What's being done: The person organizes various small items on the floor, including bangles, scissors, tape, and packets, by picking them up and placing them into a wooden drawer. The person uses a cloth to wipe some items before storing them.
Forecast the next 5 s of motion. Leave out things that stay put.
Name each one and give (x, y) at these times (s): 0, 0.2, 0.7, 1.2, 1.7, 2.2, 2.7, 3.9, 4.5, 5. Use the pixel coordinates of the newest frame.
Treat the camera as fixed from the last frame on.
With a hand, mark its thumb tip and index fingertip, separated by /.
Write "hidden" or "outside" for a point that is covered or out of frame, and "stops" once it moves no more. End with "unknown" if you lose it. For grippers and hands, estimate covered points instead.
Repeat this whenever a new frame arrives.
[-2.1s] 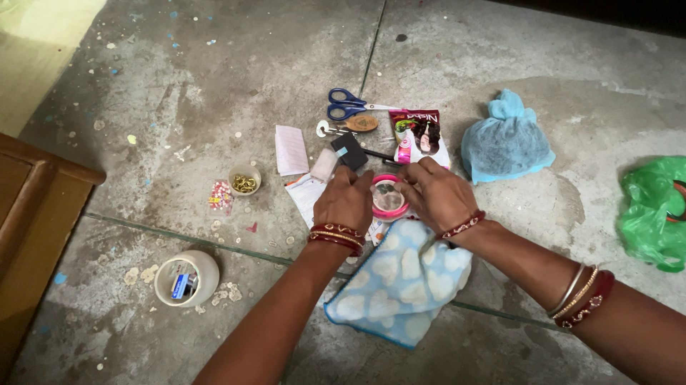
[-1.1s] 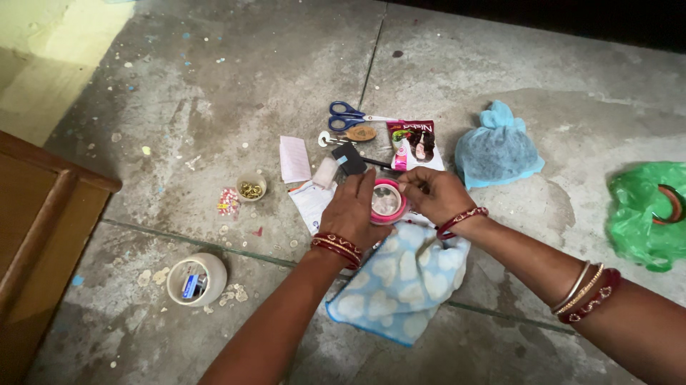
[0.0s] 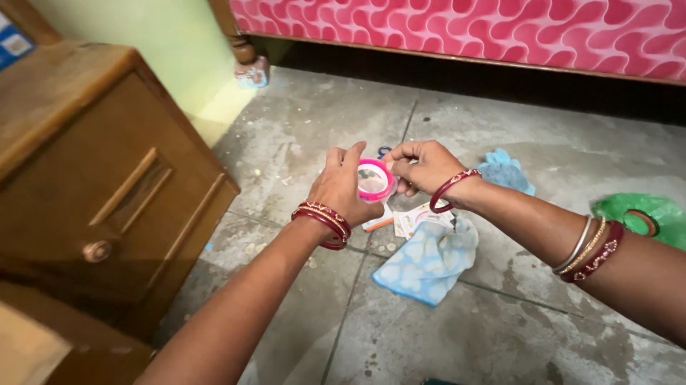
small clear container with pink rim: (373, 181) (357, 189) (240, 238) outside outside outside outside outside stops
left hand: (377, 211)/(360, 143) (363, 222)/(341, 142) (267, 278)/(220, 152) (16, 323)/outside outside outside outside (183, 212)/(197, 192) (293, 241)/(289, 206) (293, 248)/(280, 222)
right hand: (392, 166)/(384, 167) (377, 167)/(367, 166) (287, 185)/(280, 187) (113, 249)/(111, 230) outside outside outside (192, 229)/(190, 219) (369, 217)/(365, 213) (372, 227)/(365, 223)

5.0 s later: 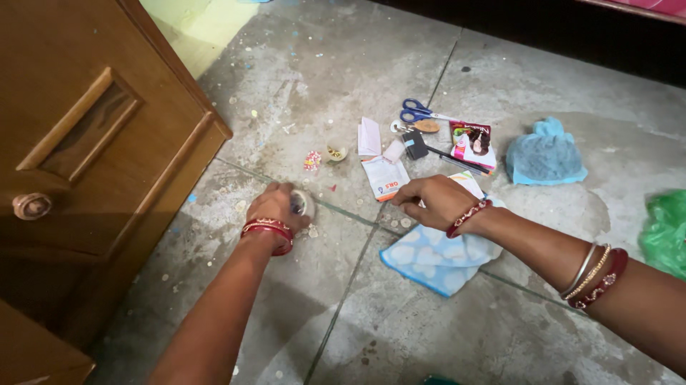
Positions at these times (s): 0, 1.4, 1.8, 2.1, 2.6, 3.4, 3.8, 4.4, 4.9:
round white container with blue item inside: (297, 205) (91, 294) outside outside outside outside outside outside hidden
left hand: (307, 223)/(292, 190) (127, 365)/(81, 159) outside outside outside outside outside (153, 349)/(142, 261) (361, 219)/(362, 193)
right hand: (406, 209)/(396, 202) (189, 345)/(145, 223) outside outside outside outside outside (198, 232)/(192, 205) (453, 206)/(448, 195)

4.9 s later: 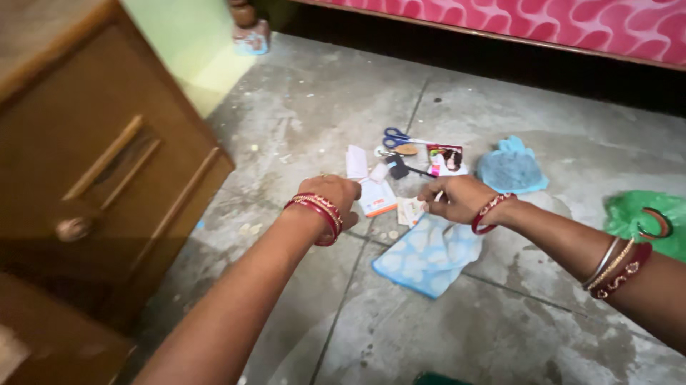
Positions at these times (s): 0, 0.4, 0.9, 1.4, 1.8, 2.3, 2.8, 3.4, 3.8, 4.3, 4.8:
blue cloth with white hearts: (429, 255) (429, 255) (429, 255) (422, 235) (424, 243) (422, 246) (451, 182) (475, 190) (455, 142) (471, 185) (506, 196)
stack of bindi cards: (413, 211) (413, 211) (413, 211) (413, 211) (427, 205) (418, 202) (421, 173) (424, 170) (421, 158) (428, 162) (420, 169)
Nisha hair dye packet: (446, 160) (446, 160) (446, 160) (436, 155) (447, 137) stops
left hand: (351, 220)/(351, 200) (371, 203)/(370, 194) (421, 177)/(410, 182) (419, 184)/(409, 184) (414, 225)/(409, 202) (408, 207)/(398, 199) (417, 177)/(416, 171) (416, 170)/(414, 164) (427, 164)/(421, 154) (424, 163)/(416, 151) (416, 171)/(414, 157)
right hand: (427, 209)/(424, 201) (446, 224)/(450, 201) (450, 224)/(442, 217) (450, 226)/(446, 219) (444, 240)/(442, 223) (454, 241)/(459, 228) (445, 174)/(444, 158) (477, 153)/(488, 148) (431, 170)/(433, 144) (445, 164)/(441, 164) (465, 171)/(480, 168)

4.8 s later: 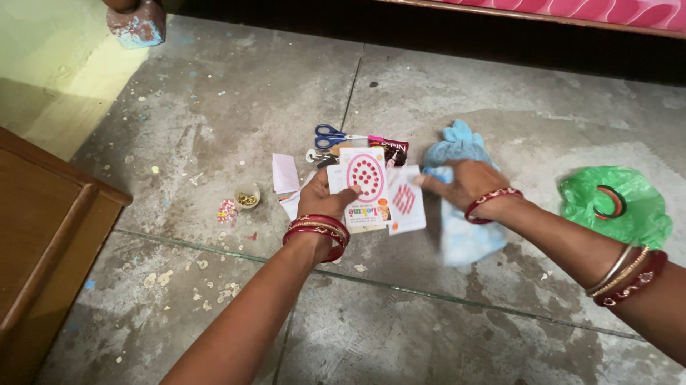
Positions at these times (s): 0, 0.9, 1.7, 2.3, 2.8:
blue cloth with white hearts: (467, 225) (421, 208) (385, 185) (495, 222) (487, 233)
stack of bindi cards: (362, 189) (385, 197) (366, 164) (388, 208) (372, 204)
left hand: (360, 188)/(356, 169) (375, 179)/(383, 165) (367, 165)/(382, 163) (385, 188)/(380, 186) (417, 217)/(412, 196)
right hand: (419, 179)/(437, 169) (413, 163)/(408, 150) (379, 179)/(372, 142) (461, 181)/(466, 166) (448, 208)/(446, 195)

